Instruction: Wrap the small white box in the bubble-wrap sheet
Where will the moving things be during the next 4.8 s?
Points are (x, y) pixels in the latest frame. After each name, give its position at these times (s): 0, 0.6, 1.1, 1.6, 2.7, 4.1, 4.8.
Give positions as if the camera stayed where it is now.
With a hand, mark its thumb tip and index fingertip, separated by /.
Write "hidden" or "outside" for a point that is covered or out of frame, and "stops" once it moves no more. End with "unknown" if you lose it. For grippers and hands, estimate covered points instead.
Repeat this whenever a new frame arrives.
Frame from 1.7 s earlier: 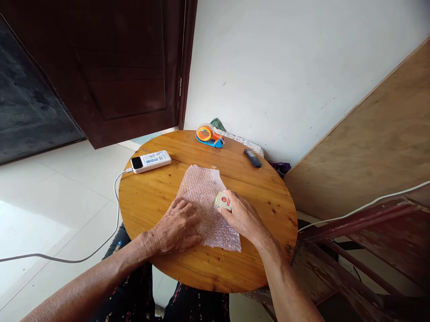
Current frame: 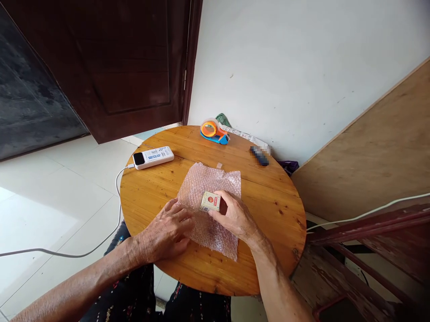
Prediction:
pink bubble-wrap sheet: (208, 210) (209, 209) (214, 190) (214, 192) (218, 198) (217, 188) (226, 203)
left hand: (187, 234)/(194, 231) (189, 225)/(195, 231) (200, 190)/(201, 192) (212, 197)/(206, 198) (207, 199)/(212, 194) (191, 195)/(193, 196) (201, 212)/(208, 212)
right hand: (214, 209)/(212, 199) (212, 209)/(212, 198) (222, 205)/(222, 196) (220, 197)/(225, 205) (225, 197)/(224, 197) (206, 211)/(204, 204) (244, 220)/(250, 208)

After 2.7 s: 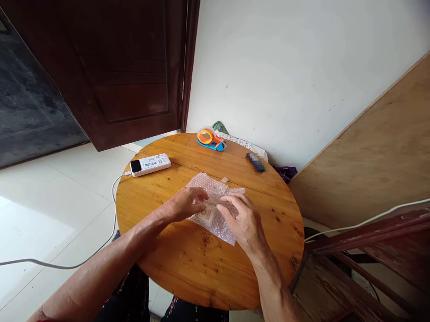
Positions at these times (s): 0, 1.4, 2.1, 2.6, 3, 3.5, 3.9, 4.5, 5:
pink bubble-wrap sheet: (212, 205) (211, 195) (220, 211) (220, 208) (219, 205) (214, 199) (215, 201) (213, 198) (211, 194)
left hand: (202, 206)/(207, 201) (186, 203)/(188, 203) (195, 219)/(202, 219) (202, 217)/(206, 212) (205, 218)/(208, 214) (207, 222)/(212, 218) (205, 209)/(205, 212) (208, 220)/(210, 225) (209, 215)/(206, 209)
right hand: (219, 204)/(218, 204) (201, 218)/(198, 211) (238, 228)/(245, 215) (228, 217)/(247, 204) (224, 213)/(236, 199) (217, 210)/(222, 197) (217, 215)/(221, 201) (217, 209)/(220, 198) (214, 220)/(215, 194)

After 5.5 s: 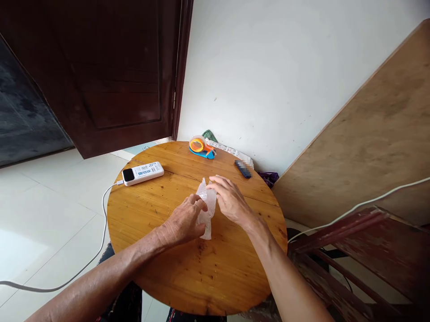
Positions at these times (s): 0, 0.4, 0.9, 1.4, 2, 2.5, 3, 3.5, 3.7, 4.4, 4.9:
small white box with red logo: hidden hidden hidden hidden hidden hidden hidden (198, 224) (198, 221) (199, 215) (199, 217)
pink bubble-wrap sheet: (206, 207) (205, 209) (205, 207) (205, 207) (204, 207) (202, 215) (200, 228) (199, 218) (199, 216) (198, 213) (198, 213)
left hand: (198, 223)/(206, 211) (199, 225)/(206, 210) (201, 226)/(207, 216) (200, 227)/(208, 222) (198, 227)/(208, 217) (197, 219)/(192, 200) (194, 233)/(204, 217) (195, 210)/(188, 214) (194, 207)/(192, 208) (197, 203)/(195, 189) (199, 213)/(193, 186)
right hand: (220, 195)/(206, 188) (216, 189)/(207, 192) (217, 191)/(217, 190) (207, 187)/(211, 192) (207, 185)/(208, 188) (208, 210)/(208, 213) (204, 238)/(198, 240) (204, 200)/(202, 200) (202, 197)/(202, 199) (205, 196)/(204, 197) (206, 218)/(204, 205)

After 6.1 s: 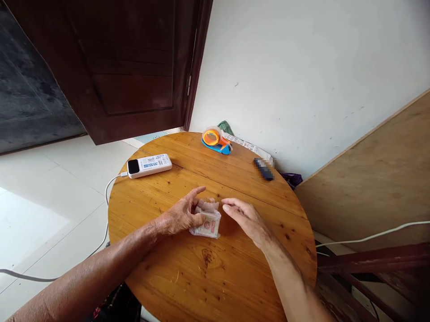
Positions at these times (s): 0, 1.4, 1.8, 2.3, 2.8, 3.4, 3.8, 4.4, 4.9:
pink bubble-wrap sheet: (206, 221) (206, 221) (207, 221) (206, 220) (208, 219) (206, 220) (206, 219) (210, 221) (216, 223)
left hand: (210, 220)/(205, 188) (207, 209)/(211, 193) (208, 209)/(210, 203) (211, 210)/(207, 207) (211, 212)/(211, 196) (188, 197)/(193, 184) (196, 209)/(201, 190) (206, 218)/(209, 195) (210, 235)/(213, 194)
right hand: (224, 205)/(221, 204) (217, 217)/(207, 214) (217, 225)/(209, 221) (218, 227)/(216, 205) (217, 227)/(211, 214) (231, 211)/(230, 213) (217, 224)/(215, 222) (228, 207)/(225, 211) (241, 193)/(236, 197)

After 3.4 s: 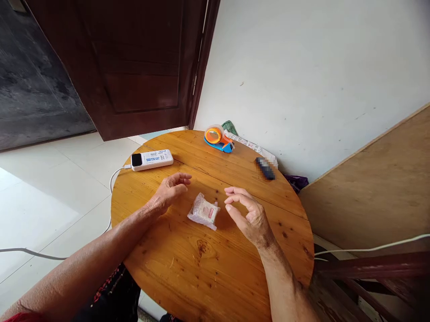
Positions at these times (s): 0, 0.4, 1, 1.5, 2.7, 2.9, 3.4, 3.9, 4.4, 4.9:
small white box with red logo: (206, 212) (206, 213) (209, 216) (209, 220) (202, 233) (204, 233) (202, 226) (203, 221) (205, 212) (206, 212)
pink bubble-wrap sheet: (204, 212) (203, 212) (206, 213) (212, 216) (210, 227) (210, 224) (212, 216) (206, 206) (210, 199) (212, 202)
left hand: (187, 190)/(193, 179) (194, 202)/(200, 184) (203, 210)/(208, 189) (206, 226)/(211, 189) (206, 215)/(218, 193) (202, 204)/(214, 188) (212, 206)/(204, 193) (190, 178)/(186, 179) (185, 181)/(185, 168) (205, 222)/(210, 202)
right hand: (228, 205)/(226, 207) (213, 217)/(211, 214) (224, 200)/(221, 204) (239, 188)/(235, 193) (214, 201)/(218, 199) (230, 193)/(231, 203) (232, 193)/(227, 194) (239, 189)/(236, 193) (239, 195)/(243, 186) (237, 196)/(242, 186)

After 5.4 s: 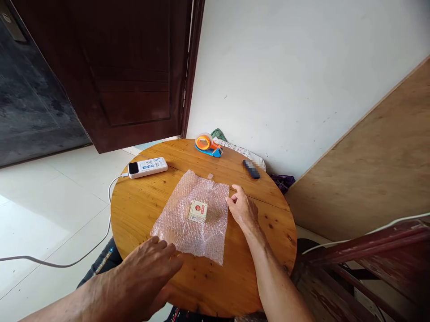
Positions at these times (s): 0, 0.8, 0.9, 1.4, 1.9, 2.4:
small white box with red logo: (198, 211) (198, 211) (201, 211) (257, 217) stops
left hand: (166, 285)/(182, 267) (200, 243)/(199, 193) (200, 248)/(199, 194) (198, 256)/(204, 212) (203, 237)/(210, 216) (202, 250)/(205, 218)
right hand: (228, 198)/(231, 187) (207, 205)/(208, 184) (204, 219)/(198, 198) (260, 220)/(272, 204) (192, 213)/(193, 216) (219, 226)/(219, 210)

